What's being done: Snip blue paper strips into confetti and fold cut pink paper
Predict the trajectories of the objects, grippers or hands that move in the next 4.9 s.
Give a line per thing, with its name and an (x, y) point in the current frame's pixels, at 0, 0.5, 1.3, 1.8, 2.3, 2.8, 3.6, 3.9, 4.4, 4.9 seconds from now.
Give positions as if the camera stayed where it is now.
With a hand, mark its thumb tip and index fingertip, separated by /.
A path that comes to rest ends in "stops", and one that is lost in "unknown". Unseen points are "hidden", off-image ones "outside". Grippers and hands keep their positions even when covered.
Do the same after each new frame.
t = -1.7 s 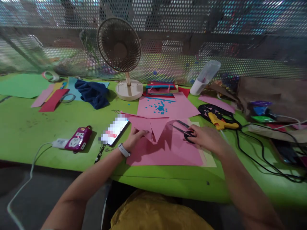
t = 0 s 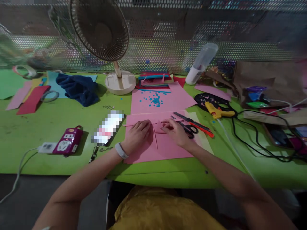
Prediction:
left hand: (149, 131)/(152, 124) (148, 132)/(153, 124) (150, 136)/(154, 131) (153, 139)/(158, 133) (154, 140)/(158, 133) (156, 141)/(157, 132) (158, 142)/(158, 133) (156, 140)/(156, 133) (156, 141)/(158, 133) (165, 134)/(153, 139)
right hand: (162, 127)/(162, 123) (160, 128)/(159, 128) (161, 126)/(159, 125) (161, 125)/(158, 123) (161, 125)/(158, 122) (161, 125)/(158, 122) (164, 120)/(160, 119) (157, 142)/(154, 130) (164, 148)/(161, 130) (163, 147)/(161, 130)

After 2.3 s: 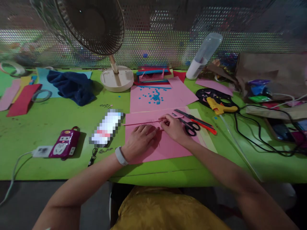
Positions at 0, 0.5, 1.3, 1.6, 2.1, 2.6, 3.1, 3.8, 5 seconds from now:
left hand: (156, 139)/(160, 132) (158, 140)/(158, 131) (160, 141)/(160, 132) (158, 139)/(157, 132) (158, 140)/(159, 132) (167, 132)/(154, 138) (162, 134)/(152, 140) (160, 132)/(152, 139) (149, 135)/(150, 122)
right hand: (162, 124)/(159, 120) (162, 123)/(159, 120) (166, 119)/(161, 117) (159, 141)/(155, 128) (166, 147)/(162, 128) (165, 146)/(162, 128) (167, 145)/(164, 128) (158, 133)/(168, 134) (158, 143)/(168, 146)

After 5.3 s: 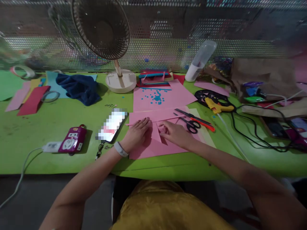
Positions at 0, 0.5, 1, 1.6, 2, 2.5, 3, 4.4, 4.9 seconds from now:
left hand: (147, 131)/(152, 122) (148, 128)/(152, 118) (150, 133)/(155, 131) (149, 133)/(156, 128) (148, 131)/(156, 126) (148, 133)/(157, 127) (149, 129)/(156, 125) (155, 141)/(158, 125) (156, 139)/(158, 125)
right hand: (161, 134)/(159, 128) (155, 128)/(158, 129) (156, 129)/(155, 126) (161, 124)/(159, 125) (161, 130)/(157, 125) (165, 127)/(158, 128) stops

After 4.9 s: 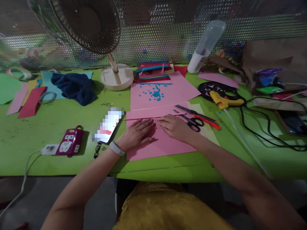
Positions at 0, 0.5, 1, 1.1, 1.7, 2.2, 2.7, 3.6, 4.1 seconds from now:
left hand: (153, 140)/(156, 124) (154, 140)/(154, 126) (156, 142)/(152, 132) (156, 142)/(151, 135) (157, 143)/(152, 134) (157, 145)/(152, 134) (149, 146)/(148, 135) (148, 133)/(137, 139) (144, 127)/(140, 130)
right hand: (162, 126)/(155, 123) (160, 128)/(154, 125) (158, 127)/(154, 123) (157, 126)/(154, 123) (157, 127)/(162, 130) (155, 131)/(161, 133) (155, 132)/(162, 133) (156, 131)/(162, 133) (158, 126)/(163, 130)

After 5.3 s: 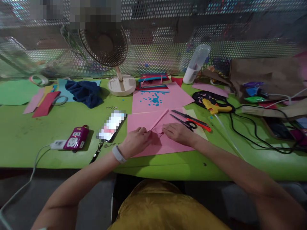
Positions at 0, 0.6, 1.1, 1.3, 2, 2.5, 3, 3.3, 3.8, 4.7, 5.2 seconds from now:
left hand: (152, 139)/(150, 136) (155, 143)/(158, 129) (156, 148)/(157, 132) (152, 139)/(155, 132) (153, 140)/(156, 133) (152, 140)/(155, 135) (153, 141)/(156, 131) (156, 140)/(157, 131) (159, 143)/(161, 130) stops
right hand: (167, 132)/(162, 131) (166, 131)/(160, 131) (167, 130)/(161, 130) (165, 130)/(161, 129) (161, 130)/(159, 128) (158, 126)/(160, 127) (159, 124)/(163, 127) (160, 124)/(164, 127) (162, 125)/(164, 126) stops

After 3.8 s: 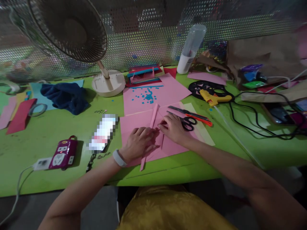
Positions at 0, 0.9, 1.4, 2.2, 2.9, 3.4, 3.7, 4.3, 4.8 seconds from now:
left hand: (159, 148)/(158, 131) (160, 147)/(159, 130) (160, 146)/(158, 131) (160, 146)/(158, 131) (159, 146)/(160, 131) (160, 148)/(160, 131) (160, 148)/(160, 131) (157, 137)/(154, 131) (164, 132)/(152, 135)

